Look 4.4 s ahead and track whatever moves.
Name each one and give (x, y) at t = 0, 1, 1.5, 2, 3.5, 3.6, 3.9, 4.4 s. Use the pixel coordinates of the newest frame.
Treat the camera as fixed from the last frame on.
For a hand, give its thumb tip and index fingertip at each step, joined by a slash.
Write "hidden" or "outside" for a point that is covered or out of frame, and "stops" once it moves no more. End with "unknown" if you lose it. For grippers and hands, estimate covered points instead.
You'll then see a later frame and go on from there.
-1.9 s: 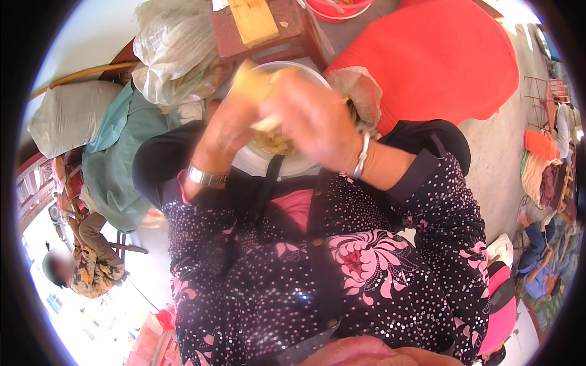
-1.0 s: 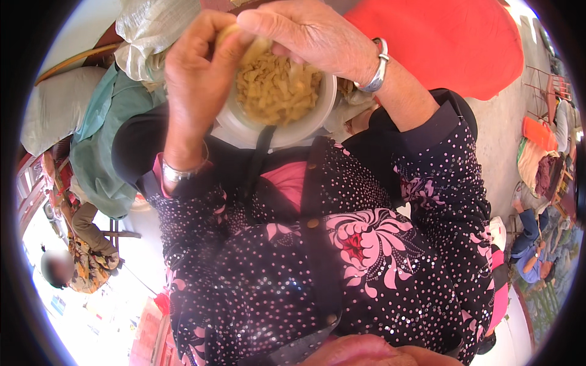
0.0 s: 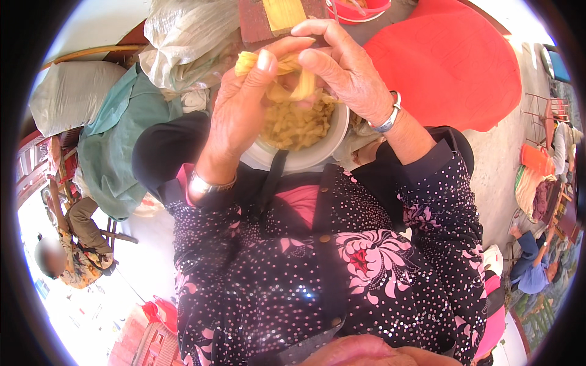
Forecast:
bundle of long yellow strips: (282, 73) (283, 70) (270, 4) (332, 21) (295, 150) (293, 152) (297, 148) (296, 145)
left hand: (270, 51)/(301, 44) (268, 55)/(277, 62) outside/(226, 2) (245, 28)/(243, 37) (277, 137)/(289, 114) (282, 139)/(295, 117) (302, 150)/(309, 111) (280, 121)/(312, 116)
right hand: (306, 53)/(297, 46) (306, 77)/(309, 86) (311, 11)/(331, 19) (335, 28)/(338, 35) (299, 138)/(294, 139) (303, 137)/(301, 141) (307, 127)/(298, 140) (312, 110)/(313, 96)

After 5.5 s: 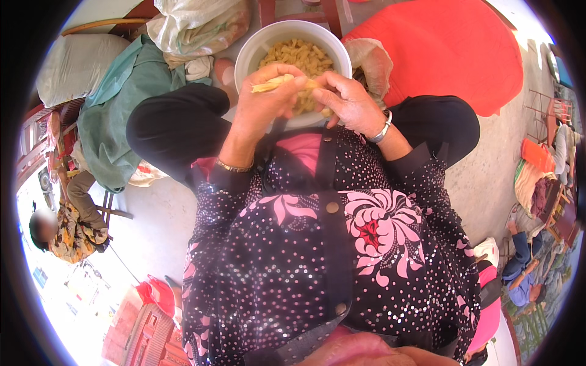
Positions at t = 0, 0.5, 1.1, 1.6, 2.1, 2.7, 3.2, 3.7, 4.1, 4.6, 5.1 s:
bundle of long yellow strips: (298, 84) (290, 35) outside (280, 109) (292, 75) (308, 102) (307, 100) (314, 86) (300, 91) (302, 82) (298, 86)
left hand: (299, 78)/(302, 75) (252, 20)/(256, 22) outside (297, 64)/(313, 80) (282, 88)/(279, 79) (305, 101)/(314, 79) (304, 84)/(316, 76) (263, 60)/(305, 70) (259, 59)/(297, 73) (267, 52)/(298, 62) (276, 63)/(280, 69)
right hand: (313, 90)/(315, 96) (319, 41)/(334, 48) outside (256, 159)/(260, 152) (287, 77)/(294, 88) (324, 83)/(321, 94) (321, 78)/(317, 73) (352, 68)/(346, 78) (312, 100)/(315, 107) (337, 96)/(337, 105) (326, 100)/(331, 110)

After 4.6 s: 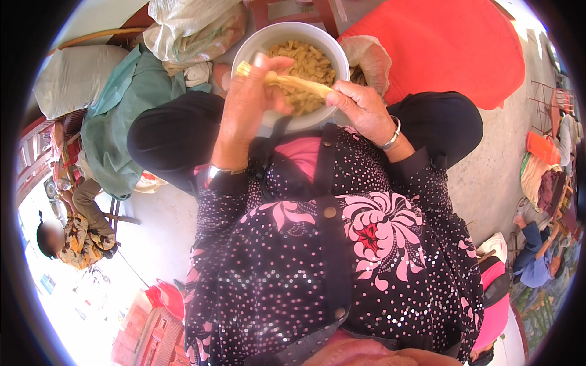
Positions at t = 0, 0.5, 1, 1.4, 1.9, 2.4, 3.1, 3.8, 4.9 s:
bundle of long yellow strips: (295, 83) (292, 87) outside outside (284, 111) (272, 102) (313, 100) (322, 96) (291, 88)
left hand: (258, 56)/(290, 64) (268, 66)/(273, 72) outside outside (300, 70)/(318, 78) (286, 91)/(294, 93) (279, 102)/(277, 98) (296, 86)/(301, 64) (256, 58)/(282, 63)
right hand: (331, 95)/(333, 104) (320, 100)/(327, 109) outside outside (267, 124)/(270, 119) (273, 118)/(276, 113) (290, 93)/(289, 98) (297, 89)/(292, 89) (307, 95)/(306, 100)

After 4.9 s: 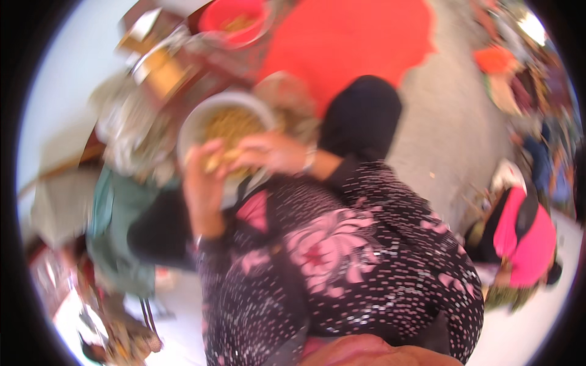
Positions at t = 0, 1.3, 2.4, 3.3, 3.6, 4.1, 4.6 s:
bundle of long yellow strips: (227, 159) (221, 161) (206, 69) (203, 162) (201, 154) (234, 173) (237, 155)
left hand: (190, 149)/(212, 141) (207, 155)/(210, 155) (169, 110)/(173, 121) (212, 167)/(223, 163) (205, 169)/(203, 167) (216, 166)/(213, 163) (233, 160)/(229, 142)
right hand: (239, 160)/(243, 163) (240, 163)/(252, 161) (213, 75)/(219, 78) (208, 170)/(211, 164) (208, 156)/(215, 154) (228, 146)/(227, 149) (244, 130)/(237, 137)

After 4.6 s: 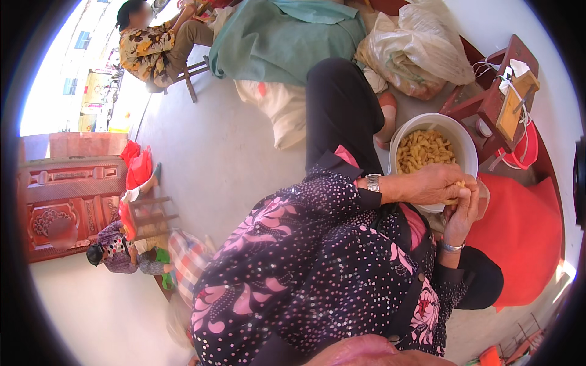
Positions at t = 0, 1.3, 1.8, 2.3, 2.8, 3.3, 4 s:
bundle of long yellow strips: (456, 190) (443, 176) (448, 175) (442, 175) (517, 117) (515, 145) (427, 183)
left hand: (466, 197)/(473, 188) (445, 139)/(454, 162) (454, 153)/(452, 169) (441, 151)/(441, 153) (510, 95)/(509, 99) (491, 105)/(480, 105) (449, 168)/(444, 182)
right hand: (471, 191)/(460, 181) (450, 200)/(449, 205) (457, 203)/(455, 205) (447, 197)/(442, 203) (528, 142)/(526, 150) (513, 154)/(510, 158) (398, 185)/(403, 184)

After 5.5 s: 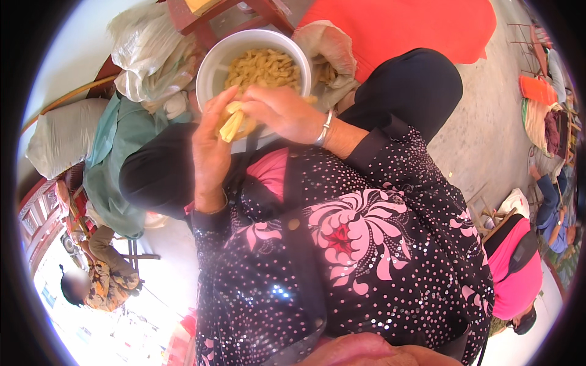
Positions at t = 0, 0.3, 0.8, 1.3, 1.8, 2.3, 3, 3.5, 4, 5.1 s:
bundle of long yellow strips: (234, 122) (241, 115) (249, 119) (258, 103) (250, 101) (246, 94) outside (243, 22) (257, 88) (293, 35)
left hand: (236, 120)/(232, 90) (243, 111)/(242, 84) (219, 103)/(257, 93) (201, 99)/(235, 92) (225, 92)/(247, 94) (218, 90)/(227, 90) outside (213, 53)/(217, 63) (256, 55)/(271, 62) (280, 43)/(273, 39)
right hand: (246, 109)/(245, 106) (249, 100)/(249, 102) (249, 97)/(254, 86) (291, 83)/(292, 84) (273, 98)/(274, 97) (279, 89)/(288, 93) outside (249, 28)/(255, 24) (250, 108)/(259, 120) (294, 14)/(299, 37)

